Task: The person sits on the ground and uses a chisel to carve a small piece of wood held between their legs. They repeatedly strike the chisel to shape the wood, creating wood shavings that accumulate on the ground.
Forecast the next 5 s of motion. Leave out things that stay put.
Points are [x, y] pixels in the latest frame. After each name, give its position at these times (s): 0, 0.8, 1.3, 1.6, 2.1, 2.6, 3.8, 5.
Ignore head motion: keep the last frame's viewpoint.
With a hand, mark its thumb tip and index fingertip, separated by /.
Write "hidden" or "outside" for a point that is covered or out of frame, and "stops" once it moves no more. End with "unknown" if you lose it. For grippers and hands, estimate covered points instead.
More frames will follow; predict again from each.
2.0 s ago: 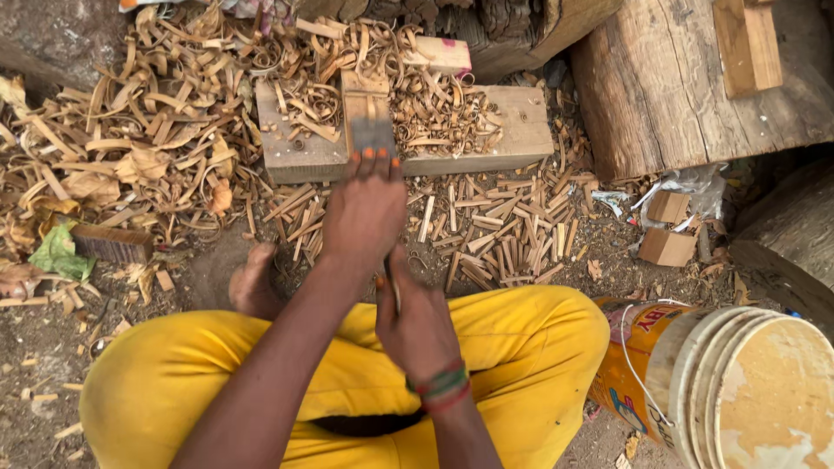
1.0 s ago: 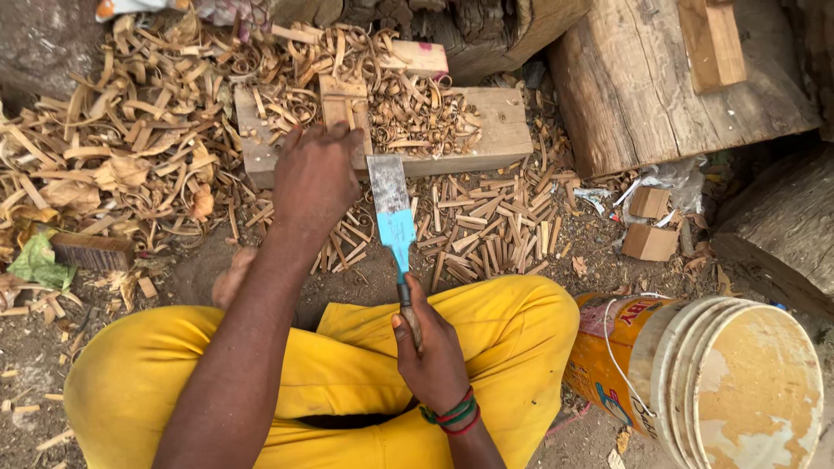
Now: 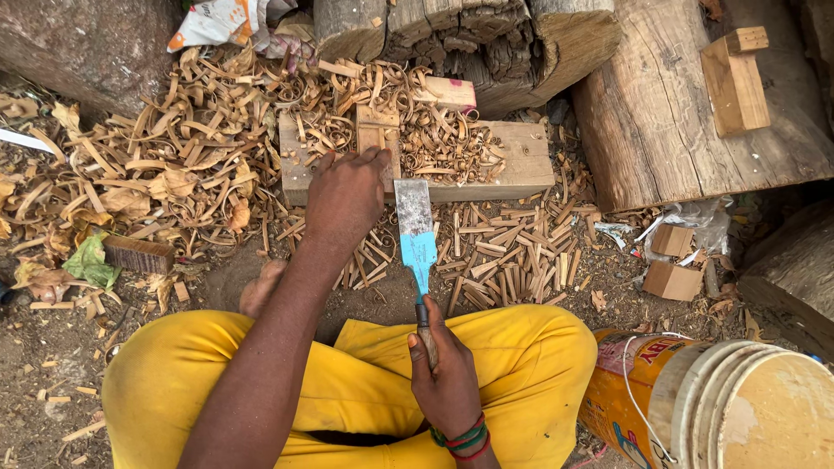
wide chisel with blue-painted blade: [420, 258] [402, 246] [400, 245] [402, 245] [405, 255] [398, 248] [399, 245] [410, 244]
left hand: [371, 185]/[383, 155] [359, 190]/[382, 157] [385, 175]/[394, 143] [392, 168]/[420, 141] [362, 189]/[384, 154] stops
right hand: [411, 336]/[427, 296] [400, 329]/[412, 284] [401, 330]/[411, 284] [403, 332]/[414, 285] [411, 345]/[420, 292] [404, 332]/[412, 290] [409, 327]/[416, 287] [426, 313]/[432, 291]

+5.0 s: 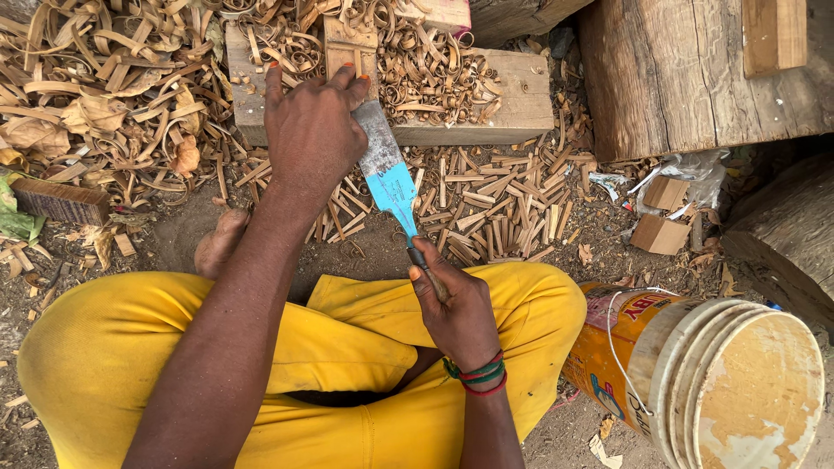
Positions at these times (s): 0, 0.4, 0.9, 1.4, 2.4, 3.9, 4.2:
wide chisel with blue-painted blade: [394, 195] [396, 192] [386, 197] [361, 164] [401, 206] [385, 195] [385, 197]
left hand: [342, 127]/[359, 90] [340, 120]/[360, 89] [373, 175]/[366, 142] [370, 143]/[363, 138] [342, 118]/[362, 93] stops
right hand: [411, 273]/[417, 248] [417, 266]/[420, 244] [379, 279]/[387, 233] [357, 242]/[365, 205] [397, 296]/[413, 250] [392, 287]/[400, 244] [389, 289]/[397, 242]

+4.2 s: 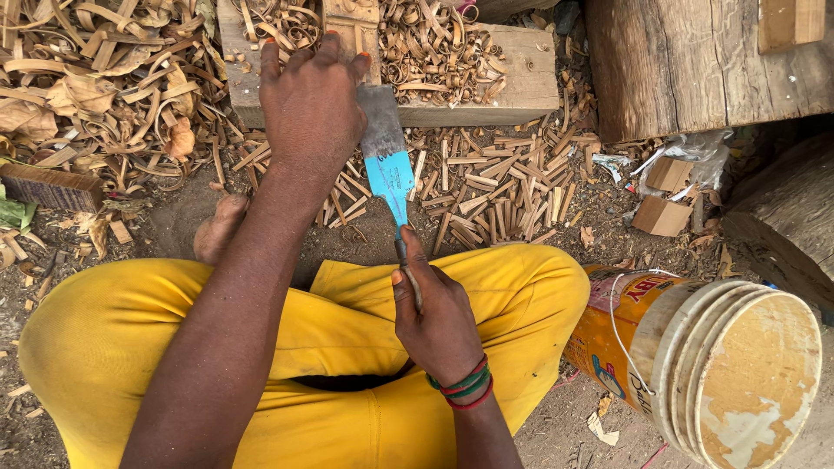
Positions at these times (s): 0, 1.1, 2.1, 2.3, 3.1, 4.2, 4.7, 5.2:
wide chisel with blue-painted blade: [391, 180] [389, 178] [392, 163] [386, 140] [415, 193] [405, 188] [391, 178] [383, 179]
left hand: [342, 97]/[360, 67] [341, 101]/[362, 66] [373, 135]/[371, 105] [367, 115]/[364, 78] [350, 107]/[364, 86] [342, 96]/[362, 75] [345, 99]/[357, 72] [342, 105]/[356, 67]
right hand: [395, 276]/[403, 227] [395, 275]/[403, 228] [379, 249]/[387, 202] [370, 231]/[381, 183] [410, 279]/[425, 241] [406, 278]/[420, 237] [399, 273]/[408, 227] [394, 273]/[403, 230]

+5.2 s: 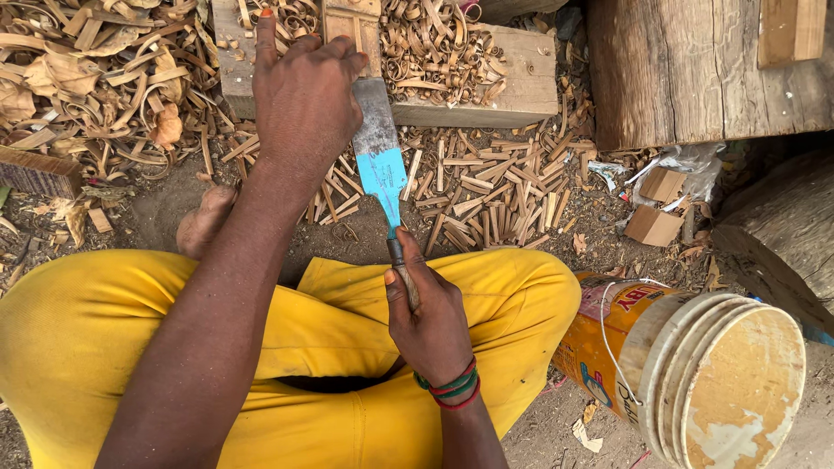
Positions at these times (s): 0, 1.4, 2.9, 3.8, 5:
wide chisel with blue-painted blade: [383, 179] [379, 172] [393, 181] [397, 180] [387, 141]
left hand: [343, 99]/[359, 61] [377, 144]/[381, 113] [341, 97]/[363, 64] [370, 149]/[367, 120] [360, 105]/[359, 88]
right hand: [390, 275]/[401, 231] [380, 264]/[392, 214] [391, 275]/[403, 234] [390, 270]/[399, 225] [370, 231]/[381, 182]

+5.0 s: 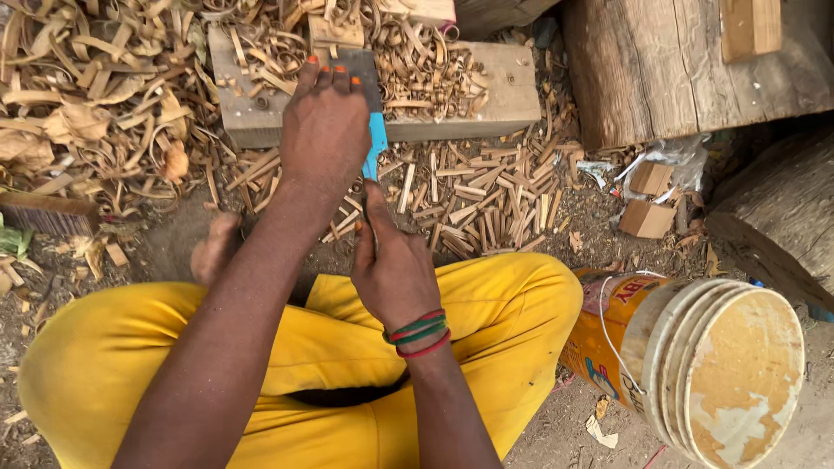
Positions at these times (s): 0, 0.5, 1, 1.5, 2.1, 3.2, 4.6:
wide chisel with blue-painted blade: [374, 141] [417, 137] [377, 178] [375, 161] [396, 139] [399, 181] [381, 169]
left hand: [345, 109]/[344, 93] [301, 68]/[327, 51] [331, 96]/[342, 70] [348, 132]/[345, 117] [322, 92]/[341, 60] [350, 96]/[350, 75] [342, 123]/[350, 108]
right hand: [364, 228]/[371, 180] [401, 230]/[415, 190] [384, 270]/[390, 230] [367, 248]/[374, 204] [385, 224]/[403, 180] [399, 265]/[410, 226] [382, 264]/[396, 216]

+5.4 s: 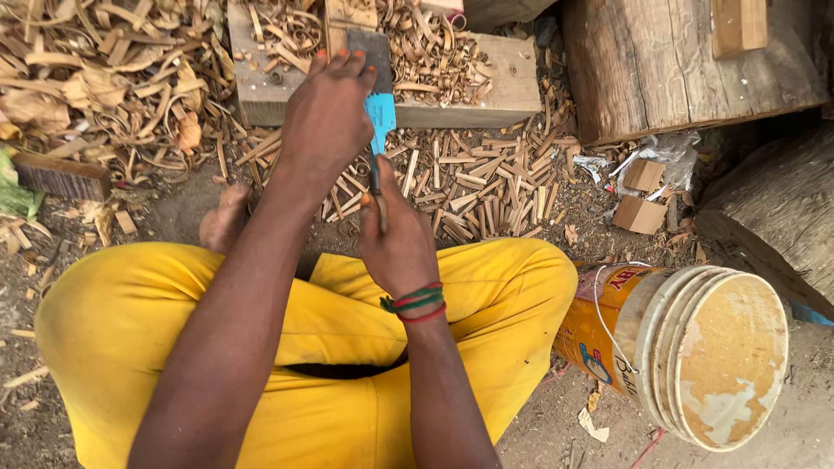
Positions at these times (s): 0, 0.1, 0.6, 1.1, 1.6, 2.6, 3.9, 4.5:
wide chisel with blue-painted blade: [380, 119] [397, 129] [424, 180] [414, 185] [433, 179] [432, 183] [389, 175] [384, 149]
small thin wooden stick: [365, 55] [365, 55] [363, 76] [367, 67] [358, 63] [360, 57] [360, 55] [353, 47]
left hand: [349, 101]/[360, 77] [346, 86]/[362, 68] [360, 62]/[366, 37] [368, 79]/[353, 29] [352, 45]/[346, 25] [362, 82]/[362, 87] [340, 110]/[361, 79] [358, 121]/[359, 111]
right hand: [369, 203]/[381, 154] [387, 213]/[408, 167] [411, 255]/[425, 221] [405, 258]/[417, 223] [417, 253]/[432, 217] [416, 258]/[432, 223] [391, 262]/[403, 221] [374, 235]/[386, 188]

